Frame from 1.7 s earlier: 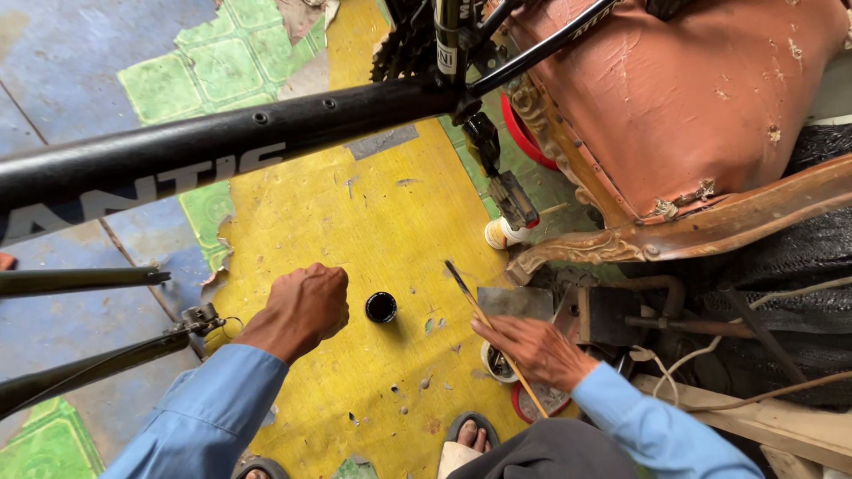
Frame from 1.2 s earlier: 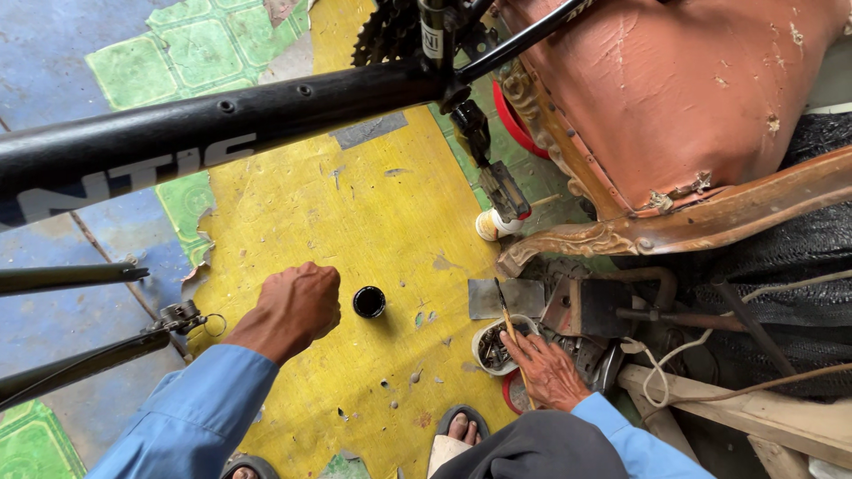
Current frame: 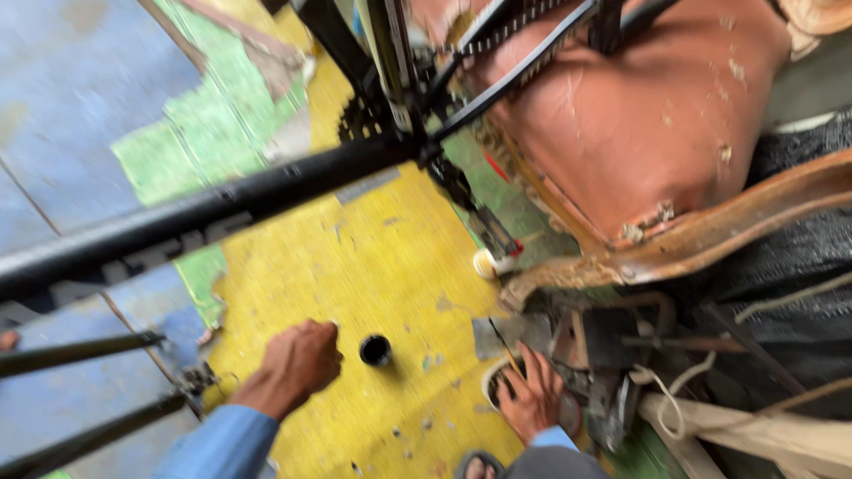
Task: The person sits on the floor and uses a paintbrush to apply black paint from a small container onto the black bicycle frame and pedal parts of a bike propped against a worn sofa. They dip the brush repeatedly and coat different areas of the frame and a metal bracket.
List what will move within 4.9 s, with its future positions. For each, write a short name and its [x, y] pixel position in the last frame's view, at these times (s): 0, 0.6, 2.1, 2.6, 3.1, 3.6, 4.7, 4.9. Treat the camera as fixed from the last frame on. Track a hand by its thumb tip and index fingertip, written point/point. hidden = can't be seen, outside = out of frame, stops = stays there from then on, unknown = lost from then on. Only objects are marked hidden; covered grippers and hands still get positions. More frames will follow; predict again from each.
wooden-handled paintbrush: [514, 363] [510, 345] [510, 345] [510, 345] [510, 345] [510, 345] [515, 373] [516, 370]
black Atlantis bicycle frame: [399, 113] [399, 113] [331, 42] [236, 12] [348, 51] [363, 52] [383, 72] [383, 72]
grey metal pedal on crank arm: [495, 233] [495, 233] [503, 218] [578, 156] [593, 132] [595, 141] stops
left hand: [339, 358]/[323, 351] [380, 117]/[351, 110] outside outside outside outside [411, 130]/[281, 17] [413, 248]/[367, 216]
right hand: [499, 381]/[502, 369] [511, 276]/[528, 247] [495, 224]/[511, 211] [568, 168]/[592, 147] [584, 145]/[610, 118] [600, 134]/[633, 108] [515, 384]/[524, 377] [520, 383]/[524, 378]

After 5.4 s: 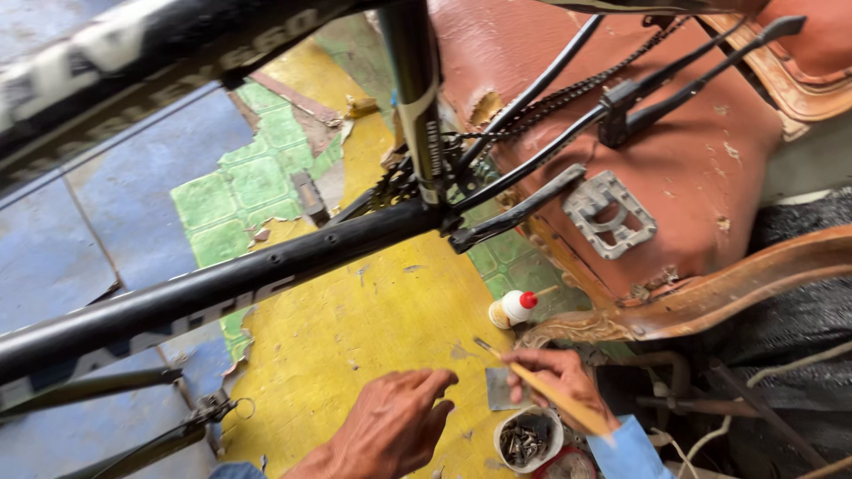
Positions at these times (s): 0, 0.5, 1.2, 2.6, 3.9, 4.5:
wooden-handled paintbrush: [539, 385] [475, 353] [451, 378] [659, 256] [521, 187] [538, 164]
left hand: [443, 411]/[444, 386] [382, 354]/[369, 340] [379, 365]/[364, 350] [402, 341]/[387, 334] [402, 337]/[387, 333] [396, 337]/[385, 329]
right hand: [528, 377]/[509, 362] [436, 367]/[432, 365] [424, 387]/[418, 381] [574, 249]/[566, 241] [473, 200]/[487, 207] [485, 183]/[493, 196]

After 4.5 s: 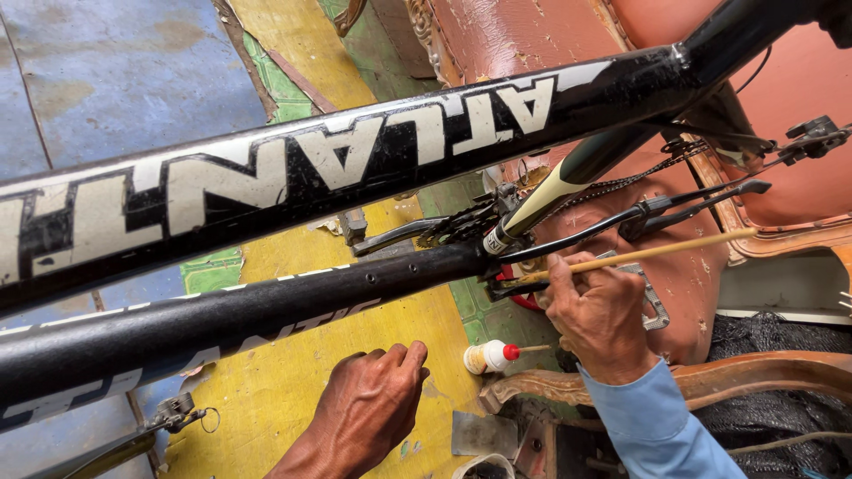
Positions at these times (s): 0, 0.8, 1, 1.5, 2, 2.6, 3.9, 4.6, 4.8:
wooden-handled paintbrush: [623, 258] [616, 269] [616, 273] [623, 253] [582, 247] [668, 355] [638, 360] [583, 355] [596, 355]
right hand: [550, 255]/[549, 266] [552, 260]/[556, 273] [550, 262]/[552, 275] [551, 255]/[554, 264] [528, 265]/[531, 264] [584, 308]/[576, 295] [565, 320]/[564, 310] [525, 318]/[526, 312] [537, 313]/[536, 305]

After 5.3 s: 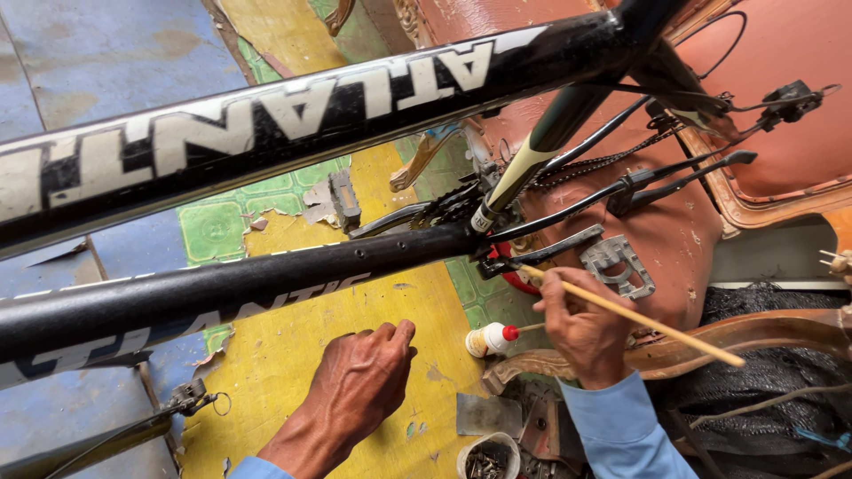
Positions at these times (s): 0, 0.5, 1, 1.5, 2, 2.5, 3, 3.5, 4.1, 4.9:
wooden-handled paintbrush: [615, 309] [655, 356] [472, 412] [442, 418] [431, 419] [430, 419] [439, 420] [548, 398] [673, 334] [645, 325]
left hand: [409, 355]/[399, 345] [404, 358]/[392, 346] [399, 367]/[386, 356] [399, 370]/[385, 357] [399, 370]/[388, 354] [398, 370]/[388, 354] [394, 376]/[385, 357] [389, 362]/[381, 345] [396, 363]/[382, 351] [396, 363]/[380, 353]
right hand: [545, 276]/[542, 269] [573, 315]/[570, 301] [434, 417]/[430, 413] [408, 416]/[408, 412] [401, 417]/[401, 412] [399, 417]/[399, 411] [407, 419]/[406, 414] [510, 385]/[500, 380] [606, 297]/[604, 286] [575, 293]/[572, 285]

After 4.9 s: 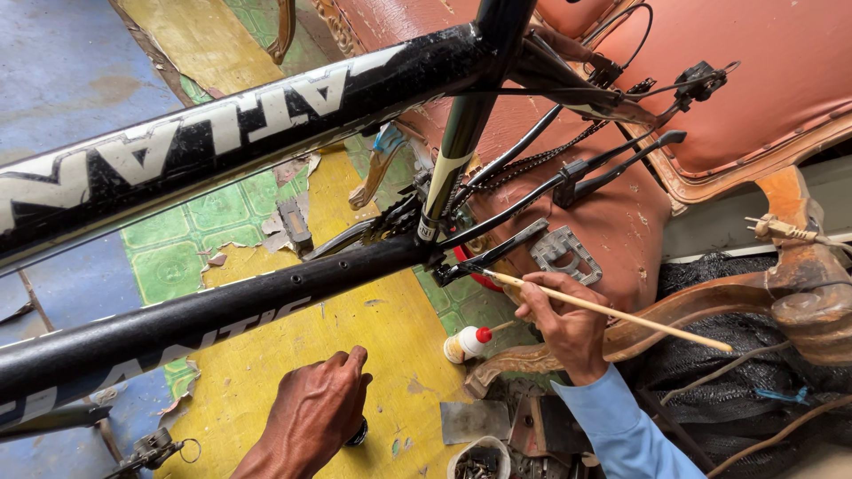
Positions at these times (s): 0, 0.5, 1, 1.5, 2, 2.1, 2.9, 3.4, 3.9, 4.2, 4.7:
wooden-handled paintbrush: [599, 309] [599, 307] [621, 306] [657, 298] [656, 303] [654, 297] [671, 272] [610, 324] [601, 350] [554, 377] [516, 377]
left hand: [365, 382]/[349, 374] [365, 382]/[349, 373] [362, 383]/[350, 368] [359, 383]/[349, 365] [357, 383]/[350, 360] [358, 384]/[350, 361] [356, 382]/[345, 365] [353, 385]/[341, 368] [333, 382]/[329, 359] [300, 379]/[295, 358] [295, 379]/[289, 360]
right hand: [530, 287]/[527, 279] [534, 285]/[531, 276] [554, 279]/[551, 271] [589, 264]/[588, 256] [585, 265]/[584, 258] [585, 263]/[585, 256] [600, 244]/[598, 240] [566, 268]/[568, 259] [571, 297]/[576, 282] [532, 322]/[547, 306] [496, 324]/[508, 307]

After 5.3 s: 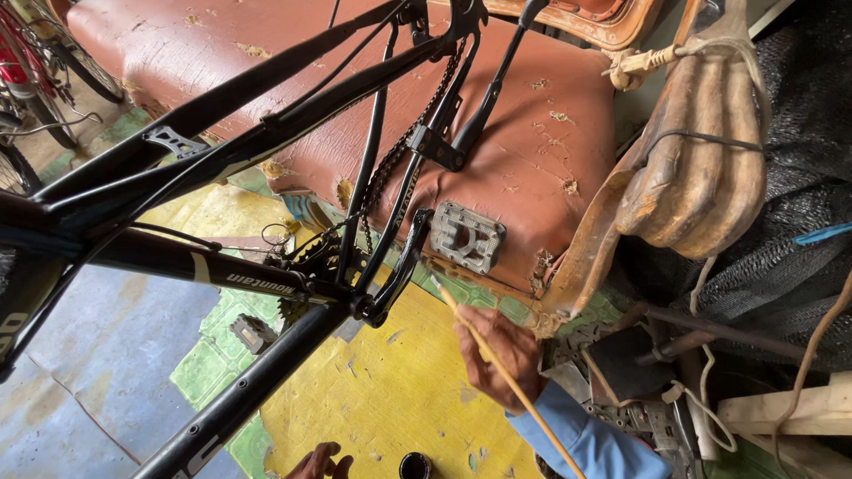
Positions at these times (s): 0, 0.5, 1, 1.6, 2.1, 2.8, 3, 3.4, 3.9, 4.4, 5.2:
wooden-handled paintbrush: [503, 374] [496, 378] [482, 370] [495, 381] [511, 351] [493, 440] [472, 441] [466, 442] [471, 444] [468, 448] [602, 325]
left hand: [352, 443]/[338, 434] [352, 446]/[340, 436] [355, 453]/[344, 440] [355, 455]/[345, 443] [374, 451]/[364, 436] [371, 456]/[357, 460] [373, 457]/[361, 458] [373, 463]/[362, 457] [377, 458]/[365, 455] [379, 460]/[367, 455] [389, 434]/[376, 417]
right hand: [460, 329]/[460, 310] [453, 326]/[456, 308] [447, 324]/[451, 304] [459, 334]/[458, 317] [463, 304]/[456, 289] [456, 458]/[454, 449] [442, 460]/[444, 454] [440, 457]/[441, 450] [441, 460]/[441, 454] [441, 463]/[439, 456] [510, 335]/[501, 326]

